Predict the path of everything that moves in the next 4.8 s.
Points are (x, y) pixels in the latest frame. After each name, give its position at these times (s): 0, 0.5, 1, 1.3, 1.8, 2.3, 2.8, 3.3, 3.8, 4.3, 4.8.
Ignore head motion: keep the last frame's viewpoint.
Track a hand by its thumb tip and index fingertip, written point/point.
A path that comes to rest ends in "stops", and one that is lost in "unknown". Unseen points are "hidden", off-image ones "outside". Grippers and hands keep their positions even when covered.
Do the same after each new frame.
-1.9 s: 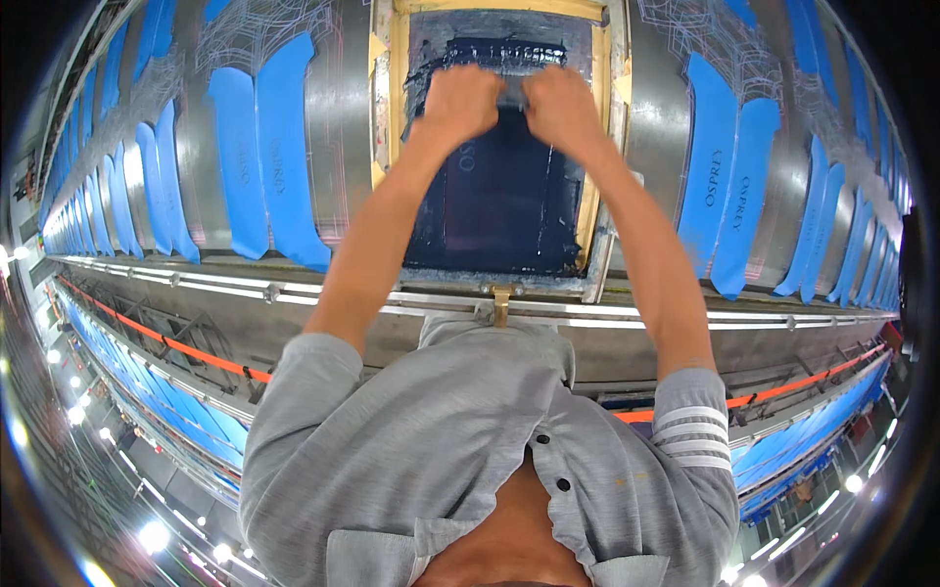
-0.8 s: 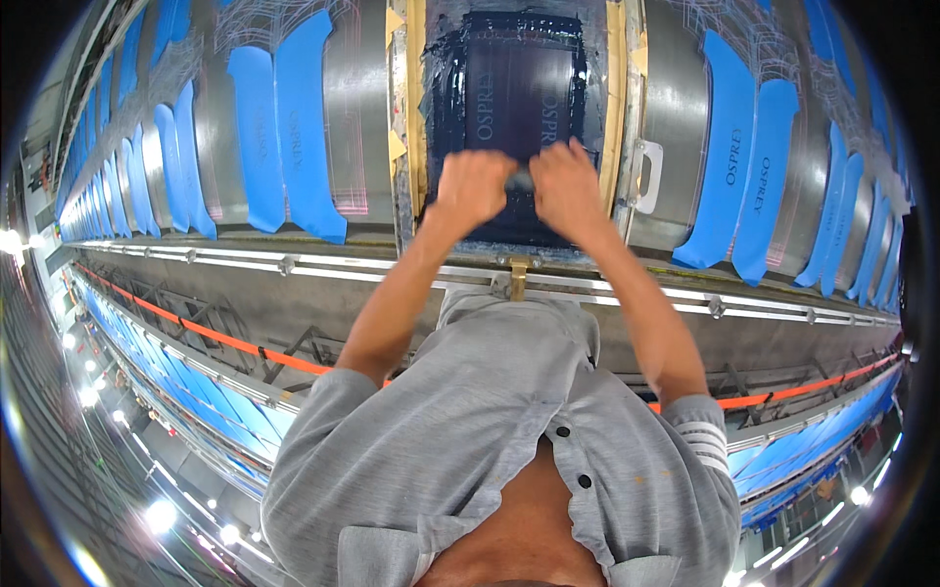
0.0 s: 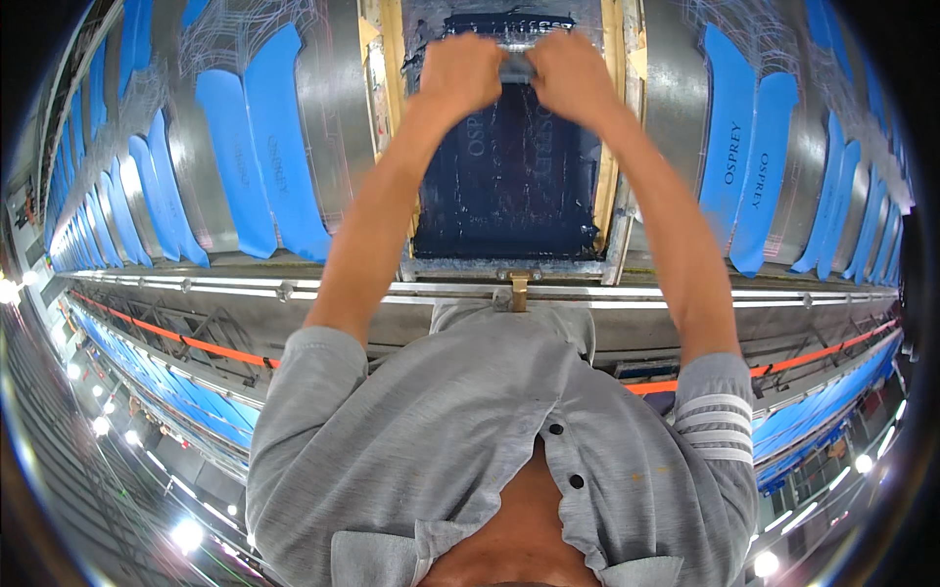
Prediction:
screen printing frame with yellow border and dark mesh: (508, 120) (508, 120) (475, 118) (305, 143) (281, 158) (273, 149) stops
ink-stained squeegee: (511, 65) (505, 228) (494, 241) (344, 238) (305, 240) (292, 164) (275, 49) (302, 235) (279, 54) (300, 237) (281, 59)
left hand: (483, 75)/(503, 60) (483, 234)/(503, 217) (456, 246)/(479, 224) (325, 245)/(337, 225) (289, 245)/(299, 229) (279, 175)/(284, 160) (263, 65)/(276, 46) (287, 233)/(299, 222) (263, 72)/(278, 55) (289, 235)/(297, 226) (265, 73)/(278, 55)
right hand: (543, 74)/(537, 67) (573, 179)/(590, 153) (649, 110)/(643, 119) (455, 95)/(465, 118) (409, 111)/(423, 128) (404, 113)/(424, 117) (287, 57)/(292, 43) (315, 231)/(315, 224) (295, 59)/(297, 52) (317, 236)/(315, 223) (289, 64)/(297, 57)

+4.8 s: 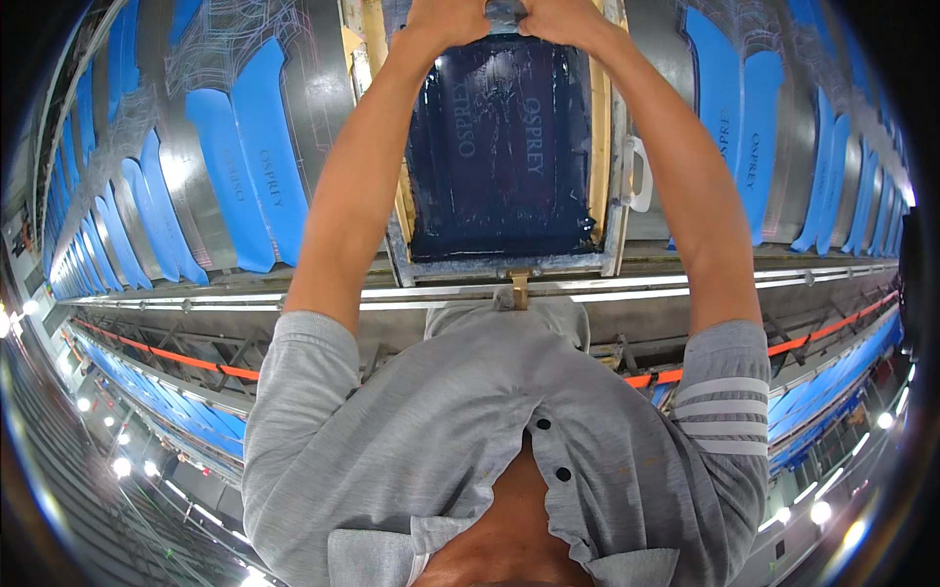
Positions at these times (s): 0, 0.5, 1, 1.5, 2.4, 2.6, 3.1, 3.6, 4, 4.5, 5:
screen printing frame with yellow border and dark mesh: (496, 125) (496, 125) (490, 108) (287, 149) (276, 154) stops
ink-stained squeegee: (501, 15) (505, 236) (512, 229) (324, 251) (292, 199) (275, 123) (263, 76) (292, 233) (263, 79) (294, 246) (268, 89)
left hand: (470, 25)/(482, 11) (486, 235)/(504, 221) (483, 240)/(503, 218) (308, 259)/(320, 240) (275, 211)/(281, 187) (260, 140)/(267, 117) (252, 90)/(264, 73) (282, 233)/(290, 225) (251, 95)/(265, 74) (285, 242)/(291, 233) (254, 105)/(267, 89)
right hand: (526, 25)/(529, 20) (525, 237)/(527, 219) (648, 105)/(647, 109) (423, 112)/(430, 108) (391, 121)/(397, 128) (383, 123)/(396, 129) (273, 85)/(276, 74) (306, 233)/(303, 224) (273, 82)/(275, 77) (307, 241)/(305, 231) (280, 94)/(280, 85)

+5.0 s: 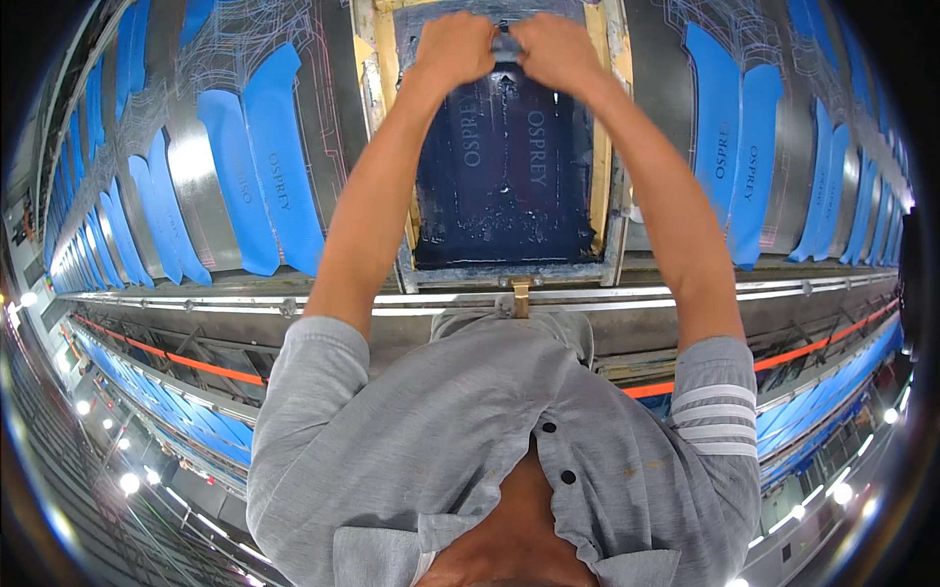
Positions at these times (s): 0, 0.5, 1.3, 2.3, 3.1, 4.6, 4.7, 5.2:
ink-stained squeegee: (502, 47) (499, 241) (511, 244) (496, 191) (491, 162) (499, 57) (499, 28) (493, 251)
left hand: (479, 58)/(491, 46) (490, 246)/(504, 233) (480, 255)/(500, 231) (468, 209)/(483, 180) (468, 165)/(483, 153) (470, 59)/(484, 49) (471, 34)/(476, 27) (472, 250)/(490, 234)
right hand: (526, 59)/(524, 49) (539, 222)/(545, 200) (652, 125)/(645, 131) (625, 135)/(622, 141) (522, 165)/(517, 157) (531, 63)/(531, 60) (531, 39)/(533, 35) (512, 256)/(512, 238)

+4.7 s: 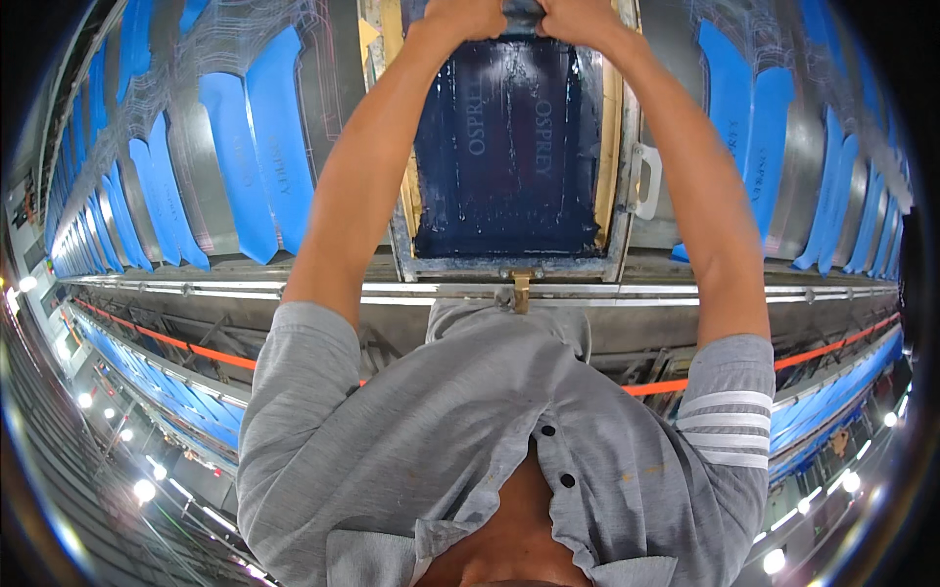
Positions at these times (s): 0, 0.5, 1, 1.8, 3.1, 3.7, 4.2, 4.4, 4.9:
screen printing frame with yellow border and dark mesh: (510, 125) (510, 125) (537, 96) (296, 127) (279, 141) stops
ink-stained squeegee: (517, 15) (508, 234) (518, 211) (305, 227) (287, 44) (308, 230) (288, 61) (292, 157) (287, 112)
left hand: (490, 19)/(494, 13) (486, 232)/(505, 216) (492, 218)/(515, 201) (283, 238)/(298, 220) (273, 55)/(283, 42) (296, 235)/(306, 226) (271, 68)/(283, 56) (278, 163)/(289, 155) (276, 119)/(287, 105)
right hand: (549, 25)/(550, 23) (527, 239)/(527, 221) (651, 114)/(646, 120) (392, 114)/(403, 122) (301, 49)/(305, 36) (319, 229)/(319, 223) (304, 57)/(305, 55) (306, 153)/(307, 149) (302, 109)/(305, 107)

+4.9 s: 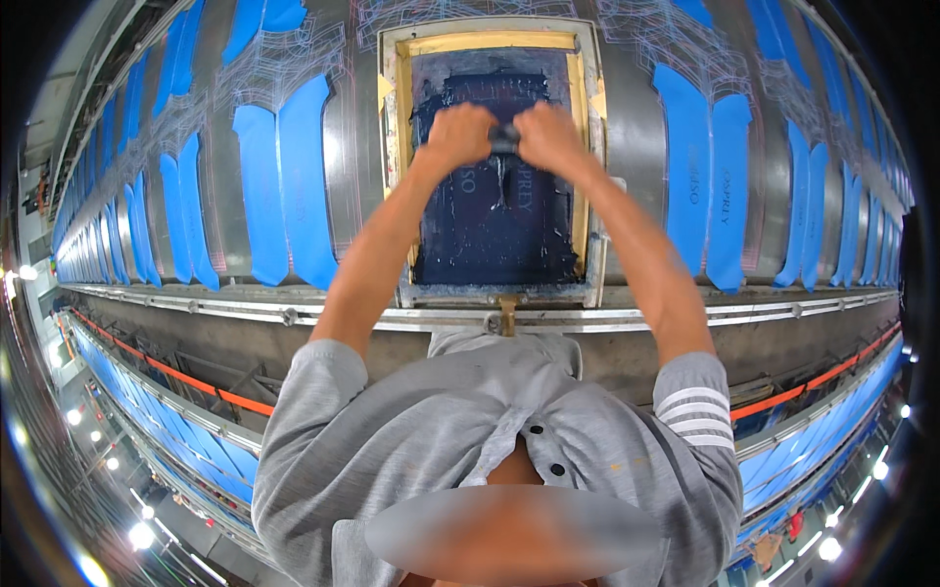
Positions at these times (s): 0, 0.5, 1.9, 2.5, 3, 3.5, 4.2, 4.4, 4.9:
screen printing frame with yellow border and dark mesh: (495, 164) (495, 164) (319, 177) (307, 184) stops
ink-stained squeegee: (501, 136) (501, 200) (336, 267) (346, 274) (331, 121) (323, 147) (325, 108) (327, 118) (326, 255)
left hand: (486, 140)/(495, 130) (479, 201)/(496, 193) (317, 274)/(330, 254) (332, 280)/(337, 269) (311, 127)/(320, 118) (308, 149)/(316, 145) (309, 115)/(318, 105) (310, 121)/(320, 112) (312, 256)/(325, 249)
right hand: (527, 138)/(524, 137) (526, 197)/(522, 194) (432, 159)/(438, 185) (444, 154)/(452, 160) (411, 145)/(429, 135) (340, 143)/(341, 142) (340, 105)/(337, 98) (343, 114)/(341, 108) (343, 255)/(342, 251)

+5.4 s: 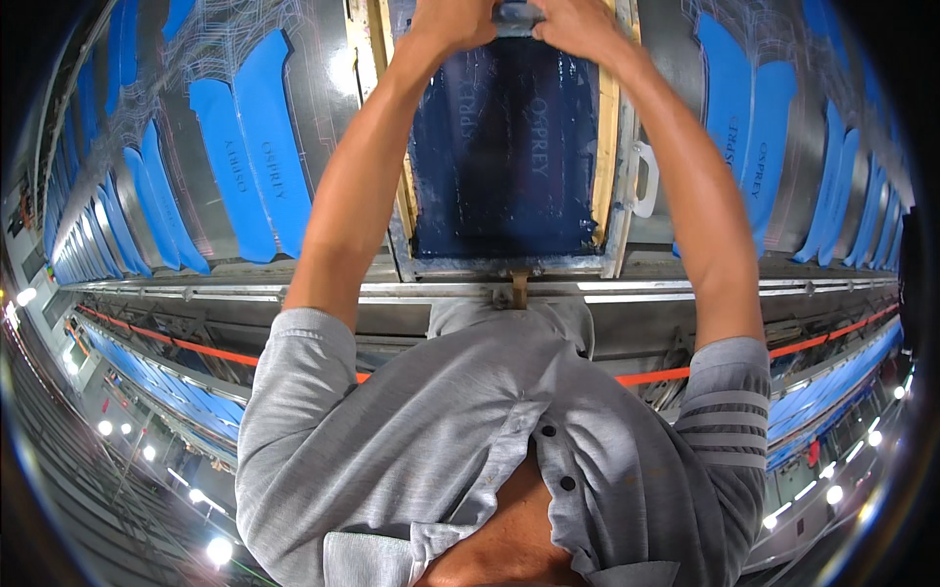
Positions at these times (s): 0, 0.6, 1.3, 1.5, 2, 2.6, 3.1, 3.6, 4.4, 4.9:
screen printing frame with yellow border and dark mesh: (504, 125) (504, 125) (414, 123) (308, 124) (319, 141) stops
ink-stained squeegee: (511, 19) (505, 229) (440, 242) (340, 241) (330, 247) (308, 125) (294, 37) (332, 242) (321, 193) (311, 82)
left hand: (479, 16)/(483, 11) (483, 235)/(503, 216) (411, 251)/(429, 228) (320, 253)/(329, 230) (305, 256)/(320, 235) (283, 139)/(295, 115) (274, 52)/(285, 27) (313, 244)/(327, 231) (303, 198)/(315, 186) (290, 90)/(303, 72)
right hand: (547, 23)/(542, 17) (540, 219)/(547, 183) (589, 101)/(592, 104) (450, 100)/(461, 96) (446, 107)/(455, 111) (439, 114)/(450, 115) (314, 43)/(323, 30) (354, 241)/(352, 233) (345, 193)/(339, 183) (333, 77)/(333, 71)

